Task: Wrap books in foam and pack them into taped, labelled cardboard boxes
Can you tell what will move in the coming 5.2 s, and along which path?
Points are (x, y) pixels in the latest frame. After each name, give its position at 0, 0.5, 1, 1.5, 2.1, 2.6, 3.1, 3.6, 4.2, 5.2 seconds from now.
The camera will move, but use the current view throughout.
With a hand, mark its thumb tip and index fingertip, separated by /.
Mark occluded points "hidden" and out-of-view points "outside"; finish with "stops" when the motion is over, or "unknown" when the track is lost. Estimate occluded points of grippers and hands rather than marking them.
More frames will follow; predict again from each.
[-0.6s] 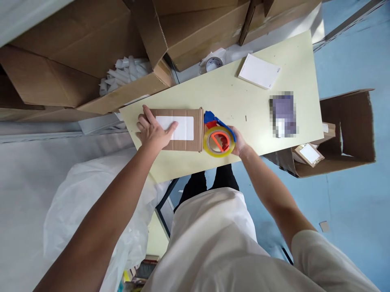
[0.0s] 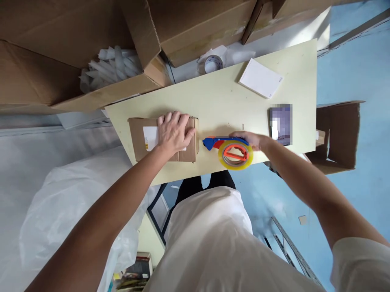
small cardboard parcel: (163, 140) (164, 142) (168, 141) (174, 137) (183, 140) (184, 140) (194, 146) (204, 139) (203, 147) (202, 147)
blue and orange tape dispenser with yellow roll: (232, 152) (223, 134) (241, 131) hidden hidden hidden hidden hidden hidden hidden
left hand: (196, 131)/(190, 120) (194, 128)/(190, 121) (179, 132)/(166, 114) (161, 148)/(134, 134) (166, 155)/(142, 145) (171, 171)/(159, 153) (167, 165)/(168, 157) (181, 157)/(172, 142) (194, 145)/(185, 125) (243, 100)/(233, 96)
right hand: (228, 136)/(228, 143) (205, 82)/(204, 94) (249, 132)/(242, 126) unknown

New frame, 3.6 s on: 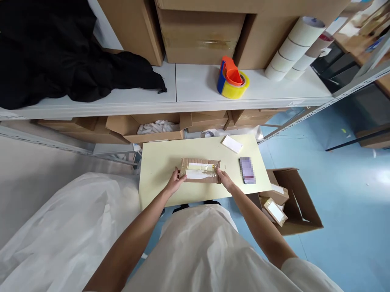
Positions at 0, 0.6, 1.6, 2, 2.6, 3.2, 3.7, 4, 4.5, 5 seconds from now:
white adhesive label: (232, 144) (232, 144) (232, 143) (232, 142) (220, 137) (221, 141) (215, 139) (211, 137) (213, 166) (194, 198)
left hand: (186, 175)/(181, 167) (199, 161)/(196, 152) (224, 151)/(219, 149) unknown
right hand: (218, 168)/(212, 174) (233, 157)/(231, 154) (235, 153)/(232, 153) (236, 149)/(232, 148) (231, 140)/(229, 140) (230, 141)/(229, 143) (231, 142)/(230, 143) (234, 145)/(232, 145) (240, 148)/(232, 140) (219, 183)/(213, 161)

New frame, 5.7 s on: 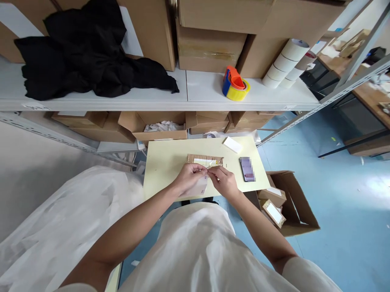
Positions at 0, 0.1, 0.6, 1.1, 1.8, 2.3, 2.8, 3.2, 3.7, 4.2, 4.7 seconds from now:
white adhesive label: (196, 185) (197, 184) (199, 172) (208, 166) (211, 161) (210, 166) (209, 166) (203, 164) (197, 165) (210, 157) (209, 164)
white label backing paper: hidden hidden hidden hidden hidden hidden hidden hidden (193, 168) (163, 138) (168, 123)
left hand: (208, 171)/(208, 173) (209, 169)/(209, 172) (203, 160)/(205, 163) (203, 161)/(201, 159) (206, 166)/(205, 165) (209, 171)/(209, 172) (211, 172)/(210, 175) (211, 173)/(209, 177) (181, 164)/(182, 167) (154, 136)/(155, 138) (161, 121)/(163, 119)
right hand: (209, 173)/(206, 173) (211, 171)/(208, 172) (218, 169)/(215, 169) (218, 158)/(218, 162) (207, 169)/(206, 163) (211, 175)/(208, 165) (213, 177)/(210, 168) (211, 176)/(210, 174) (210, 170)/(210, 173) (220, 167)/(222, 171) (217, 168)/(217, 171)

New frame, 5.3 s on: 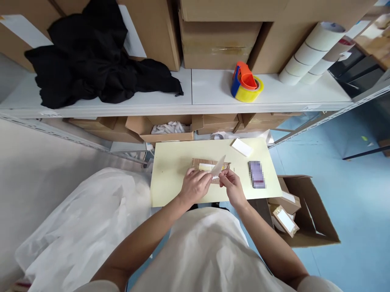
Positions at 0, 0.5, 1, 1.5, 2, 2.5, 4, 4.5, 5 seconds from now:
small cardboard parcel: (210, 170) (210, 170) (210, 170) (210, 170) (210, 170) (210, 170) (210, 170) (227, 187) (311, 228)
white adhesive label: (218, 168) (222, 178) (212, 174) (211, 171) (211, 172) (211, 170) (211, 171) (228, 188) (310, 230)
left hand: (211, 178)/(213, 180) (208, 177)/(207, 180) (200, 175)/(198, 174) (200, 171)/(195, 165) (208, 179)/(209, 167) (208, 191)/(210, 173) (203, 172)/(191, 161) (215, 185)/(206, 170) (299, 221)/(293, 201)
right hand: (220, 173)/(220, 177) (236, 177)/(236, 176) (224, 174)/(224, 178) (221, 170)/(223, 165) (213, 178)/(214, 165) (209, 188)/(216, 170) (224, 173)/(229, 171) (252, 197)/(251, 190) unknown

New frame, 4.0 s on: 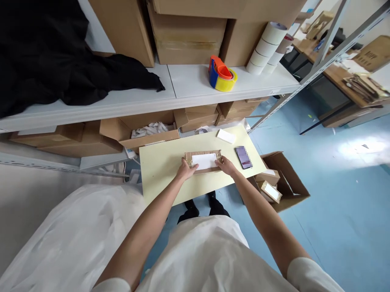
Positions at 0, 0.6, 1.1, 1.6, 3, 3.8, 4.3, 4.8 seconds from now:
small cardboard parcel: (203, 161) (225, 170) (295, 187) (311, 181) hidden hidden hidden hidden
white adhesive label: (204, 161) (224, 171) (291, 188) (314, 183) hidden hidden hidden hidden
left hand: (197, 164)/(183, 157) (212, 171)/(201, 160) (283, 183)/(275, 170) (299, 181)/(294, 170) (131, 272)/(124, 266) outside outside outside
right hand: (216, 161)/(220, 158) (245, 173)/(243, 169) unknown

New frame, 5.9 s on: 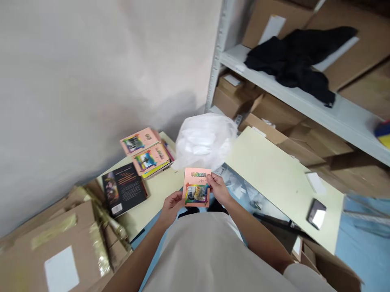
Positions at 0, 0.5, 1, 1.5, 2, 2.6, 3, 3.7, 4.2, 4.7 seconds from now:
pink picture book: (197, 187) (270, 182) (295, 179) (297, 166) (302, 166) (303, 161) (308, 167) (310, 170) (319, 175) (310, 165)
left hand: (188, 198)/(189, 198) (260, 188)/(257, 184) (284, 182)/(277, 182) (285, 165)/(279, 166) (293, 164)/(287, 163) (297, 157)/(294, 165) (300, 166)/(294, 170) (300, 171)/(296, 171) (309, 174)/(305, 176) (299, 159)/(296, 166)
right hand: (208, 174)/(203, 179) (292, 174)/(280, 174) (324, 175)/(311, 173) (321, 165)/(314, 164) (322, 162)/(319, 156) (326, 157)/(319, 157) (339, 160)/(328, 159) (340, 167)/(330, 165) (338, 166)/(328, 156) (337, 163)/(326, 161)

